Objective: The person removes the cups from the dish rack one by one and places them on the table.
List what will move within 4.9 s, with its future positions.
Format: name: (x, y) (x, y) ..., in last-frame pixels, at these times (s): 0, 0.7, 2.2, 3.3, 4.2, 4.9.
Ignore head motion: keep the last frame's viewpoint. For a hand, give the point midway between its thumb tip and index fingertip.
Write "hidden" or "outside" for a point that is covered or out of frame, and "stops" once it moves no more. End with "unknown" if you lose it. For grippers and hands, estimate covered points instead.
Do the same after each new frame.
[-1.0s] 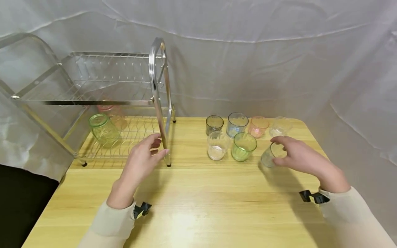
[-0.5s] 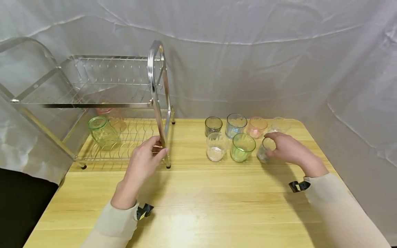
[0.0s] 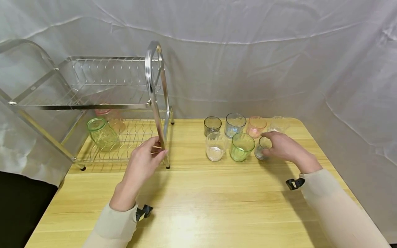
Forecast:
tall green glass cup: (102, 134) (102, 134) hidden (106, 134) (106, 132) (115, 142)
left hand: (167, 147) (166, 146) (117, 122) (106, 126) (104, 126) (113, 135)

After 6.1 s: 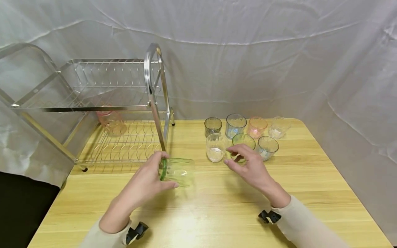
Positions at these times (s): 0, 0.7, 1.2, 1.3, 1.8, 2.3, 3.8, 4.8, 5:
tall green glass cup: (177, 172) (194, 170) (196, 171) (197, 171) (208, 169) (235, 162) (290, 148) stops
left hand: (175, 169) (191, 172) (193, 173) (193, 173) (183, 171) (164, 159) (166, 150) stops
right hand: (227, 156) (206, 169) (206, 169) (205, 169) (214, 167) (236, 160) (291, 140) stops

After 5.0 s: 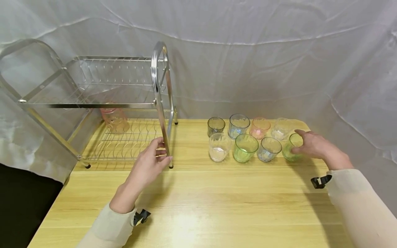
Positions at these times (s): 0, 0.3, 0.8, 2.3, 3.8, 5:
tall pink glass cup: (115, 119) (115, 119) (115, 119) (118, 121) (120, 122) (117, 128)
left hand: (170, 149) (170, 149) (169, 149) (121, 112) (121, 122) (112, 124)
right hand: (295, 140) (295, 141) (295, 141) (295, 141) (295, 141) (293, 130)

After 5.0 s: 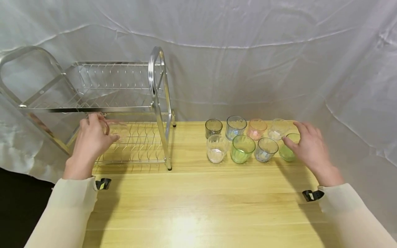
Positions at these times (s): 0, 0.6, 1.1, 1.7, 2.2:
tall pink glass cup: (115, 131) (130, 148) (156, 170) (186, 174) (195, 175)
left hand: (111, 127) (126, 146) (156, 169) (185, 175) (192, 177)
right hand: (289, 130) (257, 143) (235, 156) (210, 166) (204, 171)

